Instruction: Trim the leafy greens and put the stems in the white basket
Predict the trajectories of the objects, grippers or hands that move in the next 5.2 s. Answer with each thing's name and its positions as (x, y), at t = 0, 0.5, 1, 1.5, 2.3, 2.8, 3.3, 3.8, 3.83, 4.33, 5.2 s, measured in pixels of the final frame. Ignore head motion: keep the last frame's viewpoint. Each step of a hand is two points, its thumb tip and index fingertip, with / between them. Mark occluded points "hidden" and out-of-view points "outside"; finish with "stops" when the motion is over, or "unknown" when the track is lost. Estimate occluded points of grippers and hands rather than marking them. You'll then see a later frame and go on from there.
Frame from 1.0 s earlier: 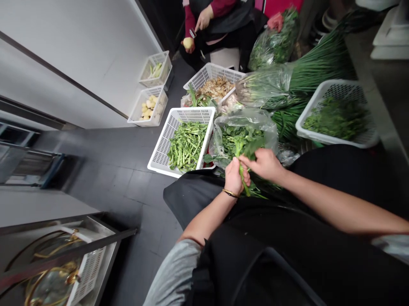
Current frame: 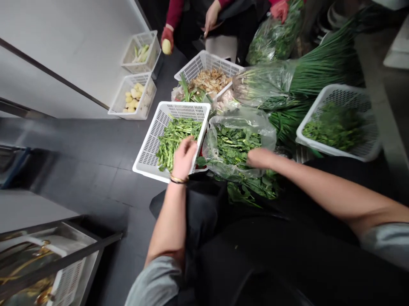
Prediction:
bunch of leafy green stalks: hidden hidden (240, 153) (260, 144) (225, 156) (224, 152) (225, 160) (185, 151) (178, 151) (222, 157) (233, 163)
small green leaf: hidden hidden hidden hidden hidden hidden hidden (242, 161) (249, 170) hidden hidden
right hand: (251, 169)/(254, 165) (236, 148)/(233, 141) (247, 155)/(249, 144) (244, 147)/(241, 149) (235, 160)/(230, 154) (250, 162)/(245, 155) (234, 158)/(244, 164) (254, 185)/(262, 187) (259, 190)/(271, 190) (241, 147)/(245, 156) (261, 153)/(258, 158)

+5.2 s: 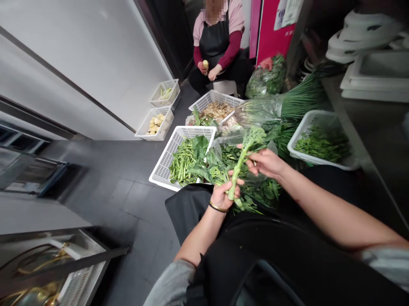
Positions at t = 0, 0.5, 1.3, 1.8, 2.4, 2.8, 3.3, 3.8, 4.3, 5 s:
bunch of leafy green stalks: (229, 163) (219, 165) (230, 165) (226, 168) (223, 166) (225, 167) (226, 168) (216, 169) (226, 160) (223, 164)
left hand: (232, 181)/(234, 174) (230, 175)/(230, 172) (237, 181)/(240, 178) (233, 177)/(237, 177) (230, 178)/(238, 177) (230, 179)/(238, 176) (233, 178)/(238, 181) (221, 169)/(223, 172) (234, 173)/(233, 174) (231, 172)/(228, 168)
right hand: (246, 153)/(248, 160) (257, 191)/(267, 186) (241, 152)/(245, 157) (238, 174)/(244, 181) (243, 178)/(244, 180) (236, 159)/(239, 161) (243, 167)/(247, 171) (252, 168)/(254, 171) (234, 167)/(237, 168) (237, 176)/(244, 180)

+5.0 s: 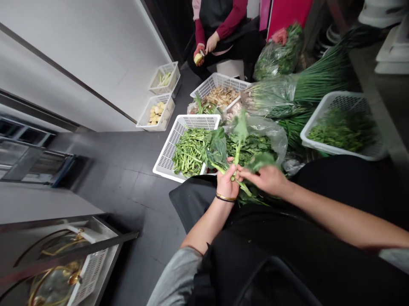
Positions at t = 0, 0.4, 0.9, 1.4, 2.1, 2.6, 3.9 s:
bunch of leafy green stalks: (229, 156) (232, 160) (242, 165) (239, 162) (236, 163) (176, 138) (243, 150)
broad green leaf: (241, 128) (250, 175) (246, 197) (283, 203) hidden hidden hidden
left hand: (237, 166)/(234, 160) (238, 165)/(238, 168) (244, 169)/(249, 169) (238, 167)/(241, 168) (237, 167)/(241, 168) (185, 142)/(182, 141) (247, 166)/(243, 166)
right hand: (244, 170)/(252, 174) (242, 168)/(250, 174) (251, 154)/(251, 159) (263, 180)/(260, 171) (245, 155)/(247, 161) (280, 192)/(280, 187) (252, 159)/(260, 169)

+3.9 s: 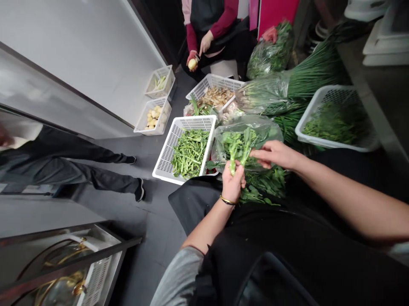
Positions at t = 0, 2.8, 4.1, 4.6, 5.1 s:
left hand: (242, 165)/(239, 165) (242, 164)/(243, 168) (207, 147)/(205, 144) (234, 163)/(234, 160) (231, 161)/(231, 158)
right hand: (247, 158)/(256, 167) (244, 157)/(250, 164) (266, 189)/(266, 185) (244, 169)/(239, 157) (251, 152)/(246, 151)

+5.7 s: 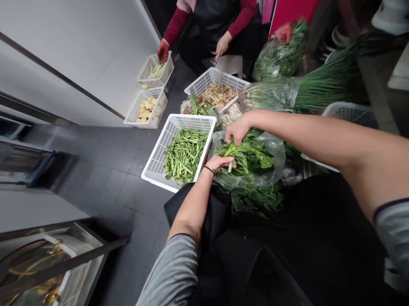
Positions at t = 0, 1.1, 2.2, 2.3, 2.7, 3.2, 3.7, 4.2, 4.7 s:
bunch of leafy green stalks: (244, 155) (233, 142) (205, 141) (207, 143) (214, 158) (217, 169) (217, 173) (215, 173) (213, 174)
leafy green stalk with floret: hidden hidden (239, 160) (241, 160) (235, 169) (250, 161) (241, 168) (230, 179) (240, 184)
left hand: (234, 159)/(235, 158) (236, 155)/(232, 152) (218, 154)/(217, 153) (222, 157)/(220, 152) (233, 174)/(233, 171) (237, 177)/(236, 175) (234, 189)/(231, 183) (234, 190)/(228, 183) (237, 199)/(233, 193)
right hand: (230, 143)/(229, 142) (249, 162)/(250, 165) (248, 155)/(242, 154) (250, 152)/(244, 152) (224, 146)/(228, 144) (238, 158)/(243, 159) (247, 163)/(243, 167) (249, 192)/(255, 194) (243, 184)/(254, 189)

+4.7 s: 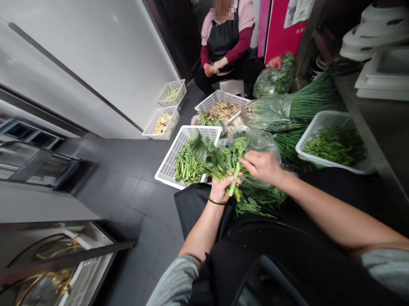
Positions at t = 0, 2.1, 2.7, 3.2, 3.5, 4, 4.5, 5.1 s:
bunch of leafy green stalks: (216, 160) hidden (223, 167) (216, 162) (198, 152) (220, 158) (222, 163) (205, 166)
leafy green stalk with floret: (237, 167) (248, 156) (241, 164) (237, 163) hidden hidden hidden hidden
right hand: (239, 165)/(249, 171) (257, 144)/(258, 148) (239, 149)/(248, 155) (276, 153)/(280, 156) (283, 156)/(283, 146) (229, 166)/(231, 169) (239, 158)/(242, 163) (244, 161)/(251, 168)

